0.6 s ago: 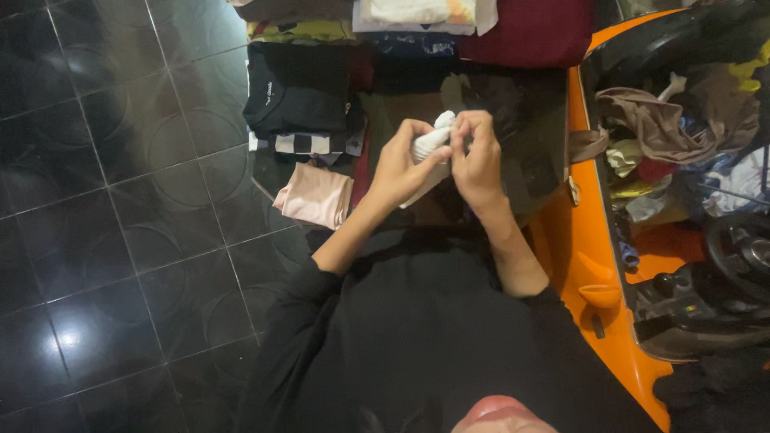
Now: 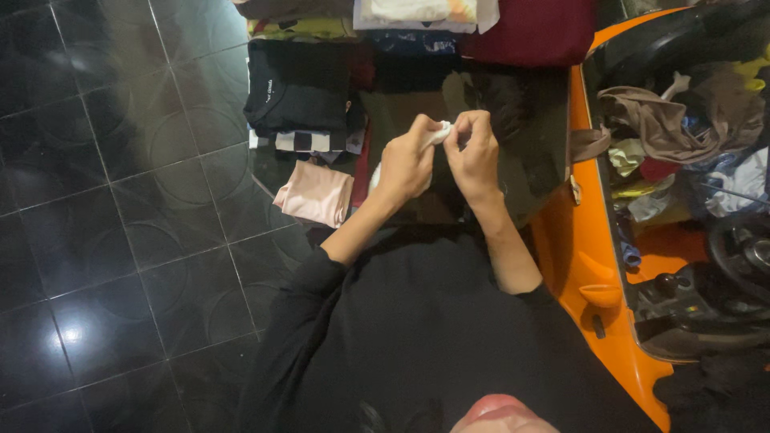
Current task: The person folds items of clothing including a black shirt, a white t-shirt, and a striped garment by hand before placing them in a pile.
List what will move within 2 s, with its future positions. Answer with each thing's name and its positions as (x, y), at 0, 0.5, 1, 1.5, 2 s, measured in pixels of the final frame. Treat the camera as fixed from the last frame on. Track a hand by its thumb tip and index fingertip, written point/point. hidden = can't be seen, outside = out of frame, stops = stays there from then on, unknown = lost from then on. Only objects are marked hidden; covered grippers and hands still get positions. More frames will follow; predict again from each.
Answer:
small white sock: (428, 142) (420, 163) (401, 150) (412, 157) (415, 158)
left hand: (429, 144)/(434, 124) (438, 134)/(441, 142) (416, 154)/(409, 143) (417, 141)/(417, 142) (414, 131)/(413, 132)
right hand: (451, 129)/(462, 123) (450, 133)/(449, 117) (425, 154)/(415, 139) (430, 154)/(426, 148) (422, 160)/(426, 150)

